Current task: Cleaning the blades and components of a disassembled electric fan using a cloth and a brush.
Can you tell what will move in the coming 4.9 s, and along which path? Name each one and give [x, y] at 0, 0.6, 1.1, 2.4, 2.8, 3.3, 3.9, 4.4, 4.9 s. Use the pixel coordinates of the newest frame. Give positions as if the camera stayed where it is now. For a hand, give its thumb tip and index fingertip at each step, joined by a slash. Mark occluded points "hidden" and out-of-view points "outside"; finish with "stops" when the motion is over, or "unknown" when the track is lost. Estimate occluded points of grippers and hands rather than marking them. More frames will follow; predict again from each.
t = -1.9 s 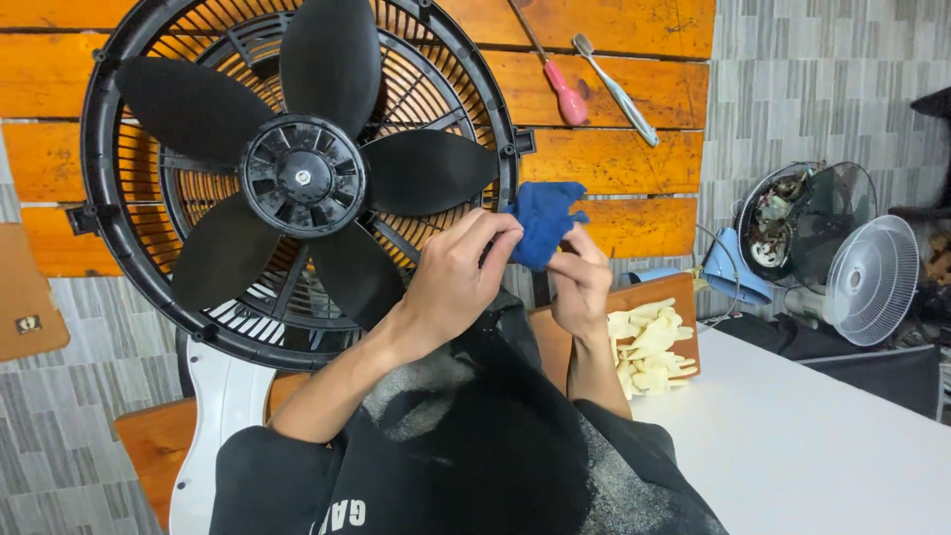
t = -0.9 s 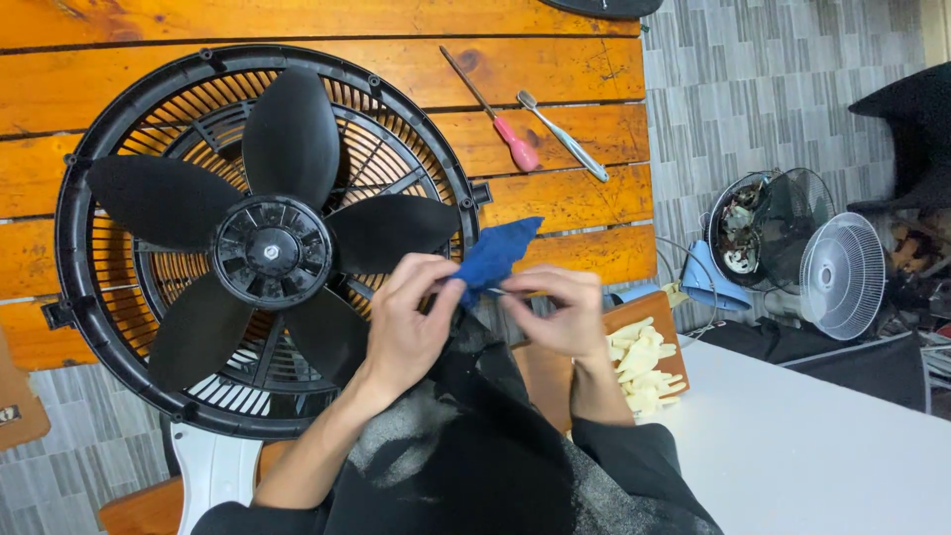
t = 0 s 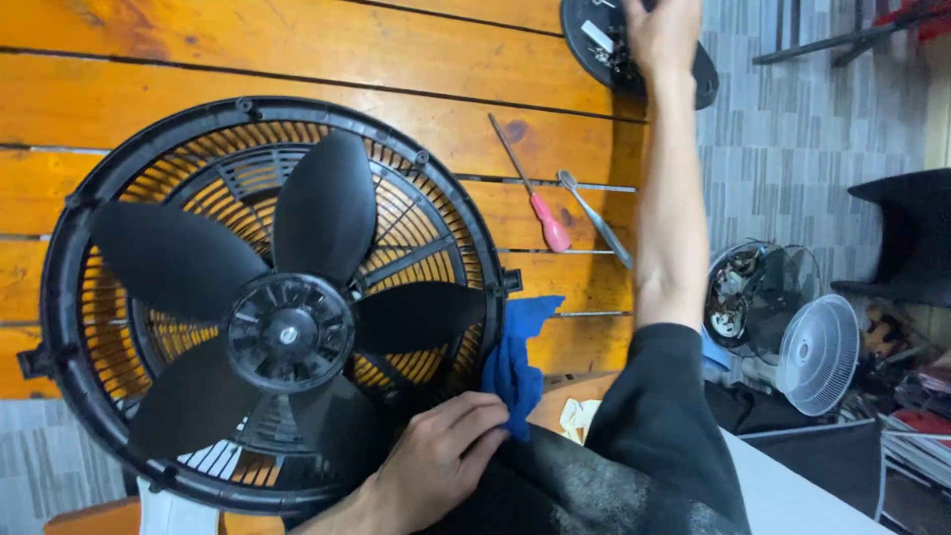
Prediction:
blue cloth: [519, 357] [576, 416] [585, 306] [384, 335] [382, 321] [384, 313] [577, 320] [558, 333] [558, 333]
left hand: [504, 427]/[509, 419] [501, 508]/[501, 467] [265, 467]/[231, 466] [328, 387]/[193, 320] [324, 393]/[190, 319] [325, 396]/[197, 315] [243, 418]/[185, 283] [235, 417]/[205, 286] [179, 504]/[110, 373]

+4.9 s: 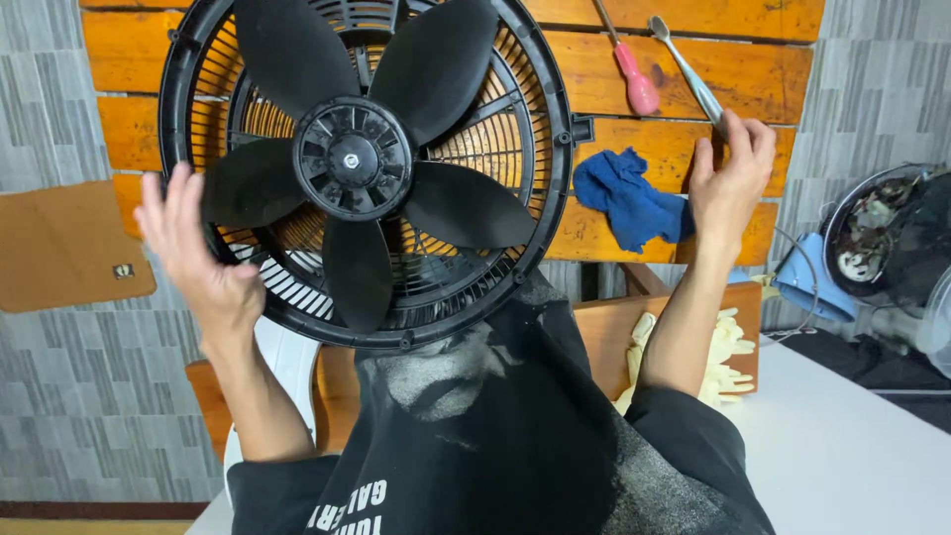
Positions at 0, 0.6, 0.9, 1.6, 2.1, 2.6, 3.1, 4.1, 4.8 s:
black fan head with blades and grille: [361, 160] [361, 160] [361, 160] [384, 151] [357, 150] [317, 147] [308, 170] outside [357, 8]
light blue toothbrush: [689, 74] [736, 153] [657, 309] [519, 342] [547, 365] [588, 340] [575, 370] hidden outside
left hand: [248, 281]/[197, 175] [228, 360]/[195, 312] [193, 313]/[169, 307] [303, 271]/[278, 265] [282, 271]/[264, 263] [231, 268]/[210, 233] [213, 274]/[223, 252] [37, 231]/[63, 210] [107, 213]/[123, 178]
right hand: [709, 139]/[727, 112] [743, 195]/[728, 216] [614, 257]/[636, 284] [512, 289]/[551, 284] [519, 298]/[558, 287] [500, 272]/[569, 230] [511, 292]/[576, 252] outside outside

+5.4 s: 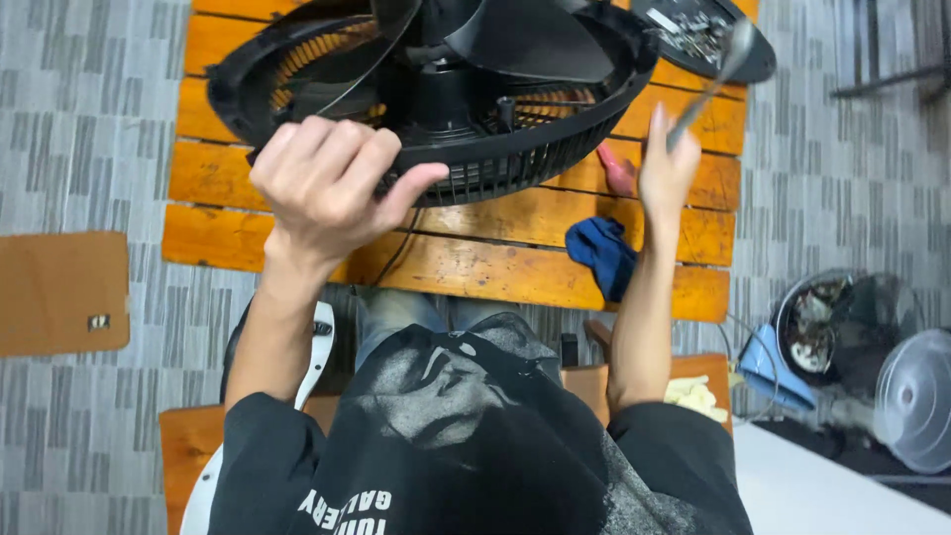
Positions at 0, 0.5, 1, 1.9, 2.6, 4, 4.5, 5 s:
blue cloth: [602, 254] [602, 254] [613, 268] [601, 298] [545, 251] [248, 330] [314, 359] [297, 356]
black fan head with blades and grille: [438, 86] [457, 92] [445, 99] [400, 204] stops
light blue toothbrush: [704, 92] [601, 274] [674, 300] [673, 315] [580, 289] [481, 255] [477, 290] [422, 331]
white plastic fan stand: [305, 372] [305, 372] [305, 372] [305, 372] [305, 372] [244, 381] [209, 381] [210, 376]
left hand: [436, 165]/[386, 151] [474, 237]/[444, 226] [484, 232]/[458, 230] [584, 295]/[600, 263] [509, 253]/[537, 249] [314, 322]/[293, 309] [311, 382]/[299, 367] [293, 375]/[283, 368]
right hand: [657, 112]/[647, 157] [610, 290]/[632, 267] [645, 299]/[642, 323] [632, 298]/[635, 322] [584, 309]/[596, 326] [507, 274]/[530, 278] [499, 304]/[515, 317] [430, 356]/[443, 360]

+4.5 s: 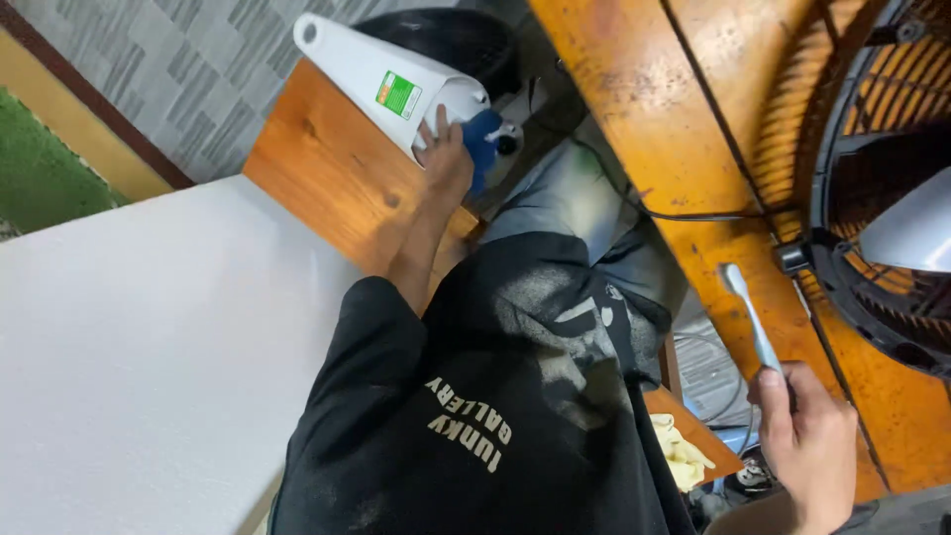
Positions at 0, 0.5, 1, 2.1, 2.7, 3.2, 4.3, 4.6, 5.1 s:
blue cloth: [481, 146] [475, 133] [460, 122] [487, 225] [463, 238] [420, 224] [433, 256] [447, 250] [444, 267]
light blue toothbrush: [755, 327] [648, 288] [440, 61] [379, 51] hidden hidden [478, 77] [481, 88] [500, 94]
white plastic fan stand: [398, 92] [411, 97] [392, 91] [367, 130] [364, 141] [291, 174] [385, 217] stops
left hand: [456, 158]/[456, 131] [451, 140]/[448, 123] [465, 138]/[451, 115] [473, 179]/[453, 213] [475, 175]/[460, 166] [379, 191]/[375, 183] [399, 232]/[405, 245] [427, 226]/[425, 238] [416, 215]/[423, 226]
right hand: [771, 376]/[760, 394] [633, 321]/[638, 335] [467, 107]/[456, 74] [418, 51]/[409, 58] unknown

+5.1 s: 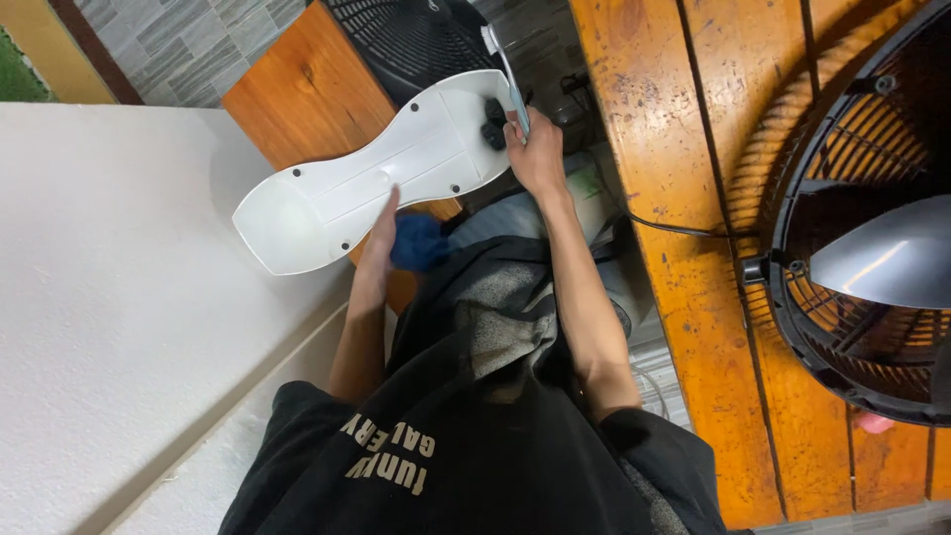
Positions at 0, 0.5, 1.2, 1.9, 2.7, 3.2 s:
blue cloth: [418, 241] [395, 250] [412, 216] [599, 286] [624, 276] [648, 180]
light blue toothbrush: [508, 83] [511, 90] [515, 101] [799, 394] [630, 326] [769, 371]
white plastic fan stand: [374, 175] [372, 162] [386, 159] stops
left hand: [403, 181]/[403, 198] [427, 191]/[403, 213] [409, 159]/[417, 167] [554, 286]/[560, 245] [597, 284]/[619, 251] [657, 181]/[658, 192]
right hand: [507, 124]/[510, 130] [510, 129]/[522, 144] [494, 145]/[516, 160] [650, 313]/[672, 355] [623, 368]/[605, 383] [764, 424]/[750, 422]

